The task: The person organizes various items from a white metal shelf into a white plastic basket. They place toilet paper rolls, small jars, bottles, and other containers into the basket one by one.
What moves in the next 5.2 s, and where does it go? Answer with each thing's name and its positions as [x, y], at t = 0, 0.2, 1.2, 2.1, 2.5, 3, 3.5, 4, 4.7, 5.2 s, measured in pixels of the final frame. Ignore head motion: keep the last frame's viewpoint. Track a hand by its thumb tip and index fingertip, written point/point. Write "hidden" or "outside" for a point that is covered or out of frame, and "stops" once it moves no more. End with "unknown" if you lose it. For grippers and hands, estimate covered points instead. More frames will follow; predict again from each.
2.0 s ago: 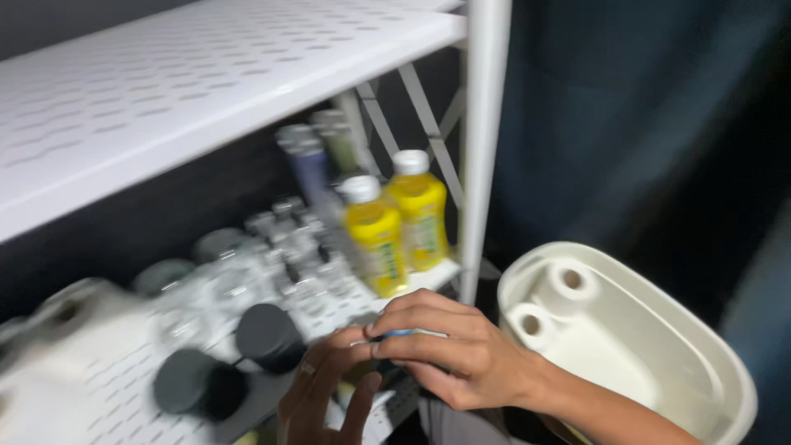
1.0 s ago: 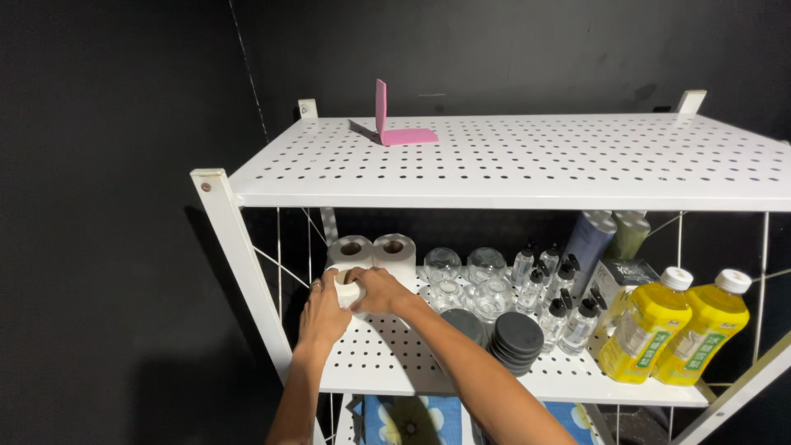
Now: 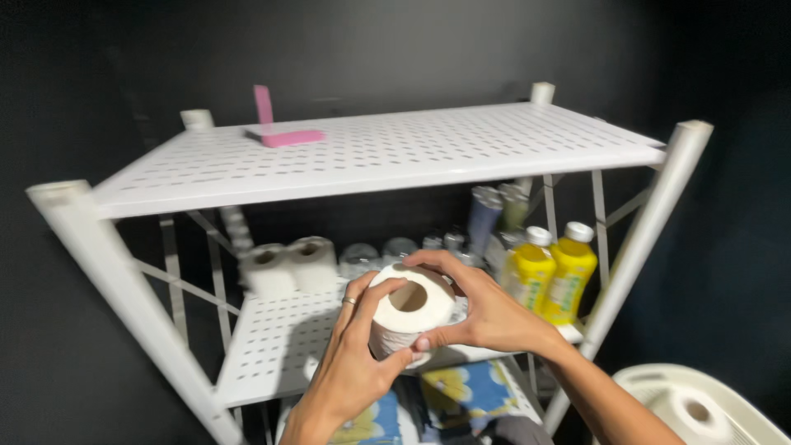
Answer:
white toilet paper roll: [409, 310] [516, 336] [656, 440] outside stops
white toilet paper roll: [311, 262] [311, 262] [311, 262] [311, 262] [311, 262] [304, 277] [306, 277] [321, 277] outside [737, 424]
left hand: [414, 350]/[403, 286] [506, 385]/[508, 326] outside [544, 425]/[557, 393] [380, 347]/[375, 318] [299, 292]/[294, 275] [308, 291]/[295, 265] [334, 309]/[317, 289] outside [701, 431]/[734, 416]
right hand: [415, 344]/[404, 265] [522, 373]/[514, 293] outside [553, 389]/[544, 372] [371, 326]/[358, 310] [310, 295]/[304, 263] [305, 290]/[307, 268] [343, 307]/[342, 240] outside/[633, 435] outside/[761, 411]

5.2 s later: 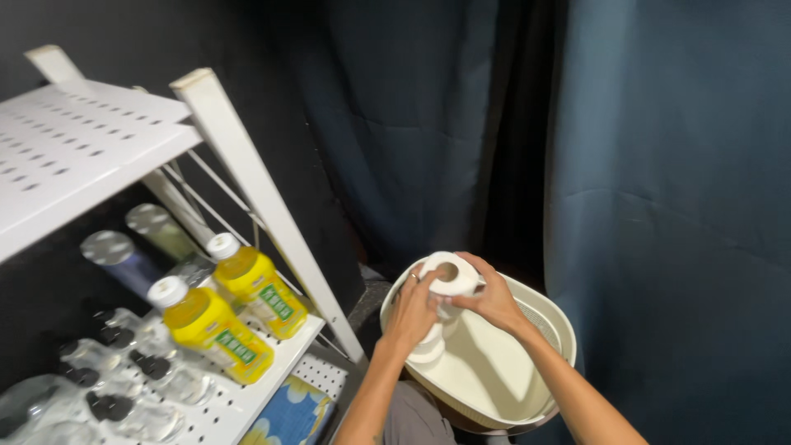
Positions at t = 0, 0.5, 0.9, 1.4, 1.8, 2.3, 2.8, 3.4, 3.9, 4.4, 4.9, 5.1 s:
white toilet paper roll: outside outside outside outside outside outside outside outside [397, 418] [446, 342] [426, 323] [427, 321]
left hand: [434, 300]/[444, 274] [431, 289]/[438, 269] [431, 310]/[430, 272] [315, 421]/[293, 377] outside outside outside outside outside/[383, 377] [449, 369]/[430, 313] [429, 348]/[410, 300] [432, 345]/[414, 297]
right hand: [447, 303]/[456, 254] [446, 294]/[448, 255] [452, 297]/[453, 254] [264, 422]/[248, 419] outside outside outside outside [429, 431]/[422, 371] [462, 357]/[459, 326] [447, 338]/[445, 307] [447, 337]/[449, 306]

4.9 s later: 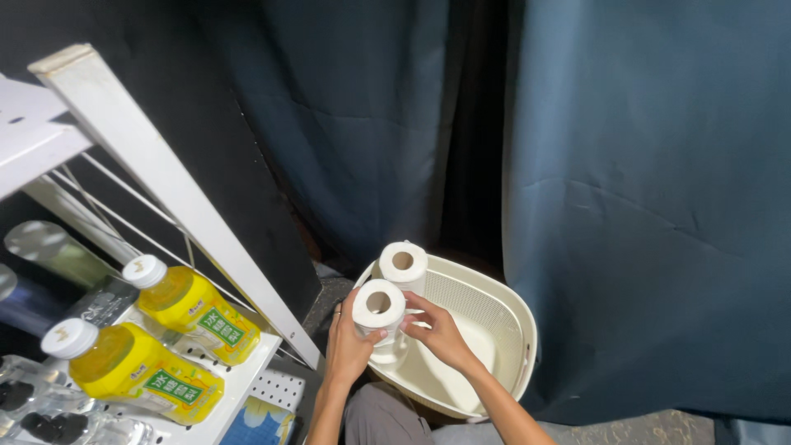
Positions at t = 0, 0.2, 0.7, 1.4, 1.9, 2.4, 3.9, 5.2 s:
dark gray round coaster: outside outside outside outside outside outside [430, 378] hidden
left hand: [383, 334]/[361, 287] [386, 331]/[365, 284] [394, 336]/[365, 288] outside outside outside [422, 370]/[419, 366] outside
right hand: [401, 322]/[397, 291] [400, 321]/[401, 290] [404, 320]/[403, 294] outside outside outside [433, 388]/[424, 370] outside

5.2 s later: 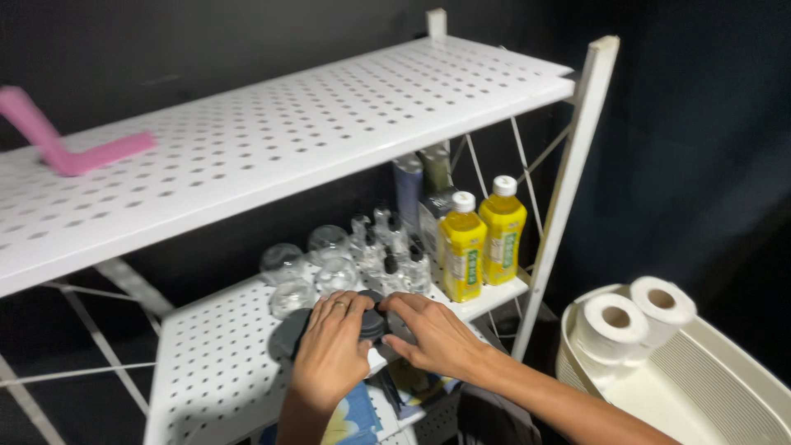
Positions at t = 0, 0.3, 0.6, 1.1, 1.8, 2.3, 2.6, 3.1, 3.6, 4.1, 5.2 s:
dark gray round coaster: [373, 316] [365, 318] [375, 325] [543, 362] [619, 429] [615, 421] [612, 416] [607, 407] [607, 407] hidden hidden
dark gray round coaster: hidden hidden hidden [347, 317] [347, 317] [347, 317] [347, 317] [347, 317] [347, 317] [350, 313] [606, 376]
left hand: [368, 345]/[372, 308] [358, 340]/[360, 307] [358, 345]/[370, 308] [525, 392]/[526, 356] outside/[604, 433] outside/[569, 442] outside/[572, 438] [572, 413]/[592, 407] [401, 344]/[401, 321] [370, 358]/[337, 315] [593, 385]/[606, 364]
right hand: [388, 339]/[381, 310] [370, 342]/[367, 304] [377, 348]/[380, 311] [536, 398]/[549, 357] outside/[605, 419] outside/[580, 404] outside/[583, 416] [612, 400]/[586, 395] [407, 341]/[393, 308] [353, 339]/[359, 307] [594, 405]/[613, 347]

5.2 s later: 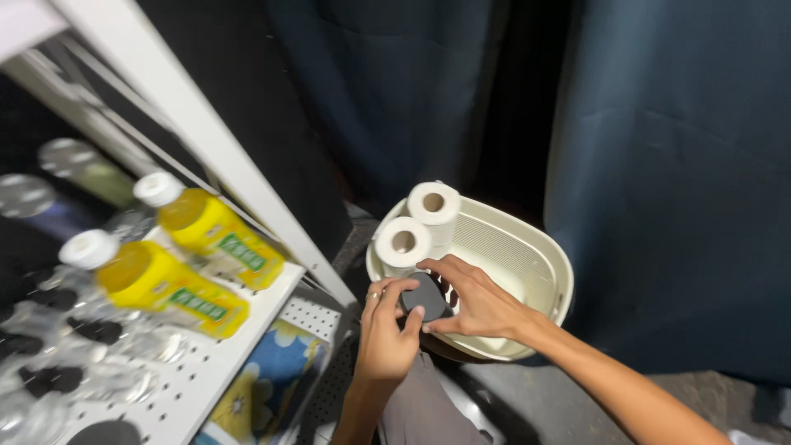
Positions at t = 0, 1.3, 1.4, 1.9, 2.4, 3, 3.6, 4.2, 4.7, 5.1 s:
dark gray round coaster: [421, 298] [449, 319] [436, 304] [436, 304] [436, 304] [436, 304] hidden hidden hidden hidden
dark gray round coaster: [105, 435] [105, 435] [105, 435] [105, 435] outside [194, 440] [401, 321] [445, 305] [444, 324] [441, 311]
left hand: [417, 310]/[419, 284] [444, 319]/[440, 322] [433, 309]/[442, 300] [258, 401]/[255, 371] outside outside/[165, 443] [392, 334]/[395, 312] [430, 306]/[435, 304] [434, 315]/[434, 319] [428, 317]/[426, 322]
right hand: [424, 329]/[418, 265] [449, 333]/[450, 312] [446, 321]/[449, 312] [278, 372]/[263, 365] outside/[113, 422] outside/[207, 431] [408, 351]/[414, 317] [449, 324]/[447, 297] [455, 336]/[446, 315] [440, 328]/[436, 301]

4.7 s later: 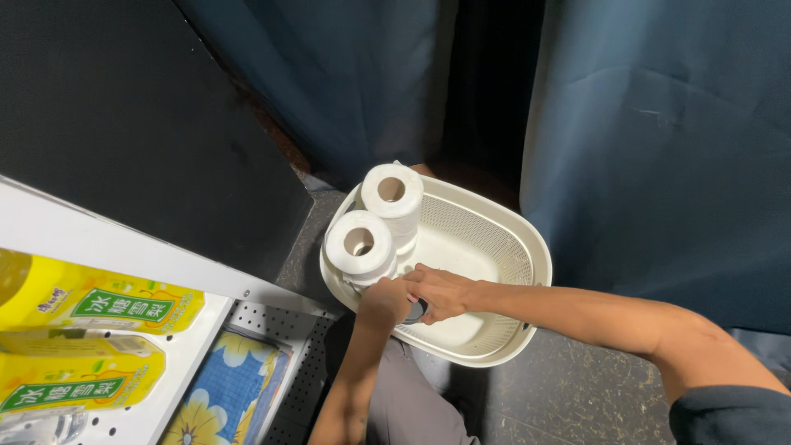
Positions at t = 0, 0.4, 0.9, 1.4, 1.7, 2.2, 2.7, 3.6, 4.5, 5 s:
dark gray round coaster: [414, 309] [411, 295] [413, 302] [399, 306] [388, 309] [388, 309] [388, 309] hidden hidden hidden
dark gray round coaster: outside outside outside outside outside outside outside [338, 343] [403, 309] [402, 306]
left hand: [403, 299]/[403, 302] [397, 300]/[396, 305] [403, 294]/[403, 299] [392, 295]/[402, 292] [250, 391]/[264, 361] outside outside [336, 341]/[311, 296] [385, 297]/[385, 292] [384, 297]/[394, 273]
right hand: [426, 321]/[416, 300] [410, 314]/[405, 285] [416, 301]/[407, 282] [419, 289]/[381, 288] [264, 379]/[229, 370] outside outside [349, 384]/[331, 322] [413, 320]/[405, 301] [401, 293]/[399, 298]

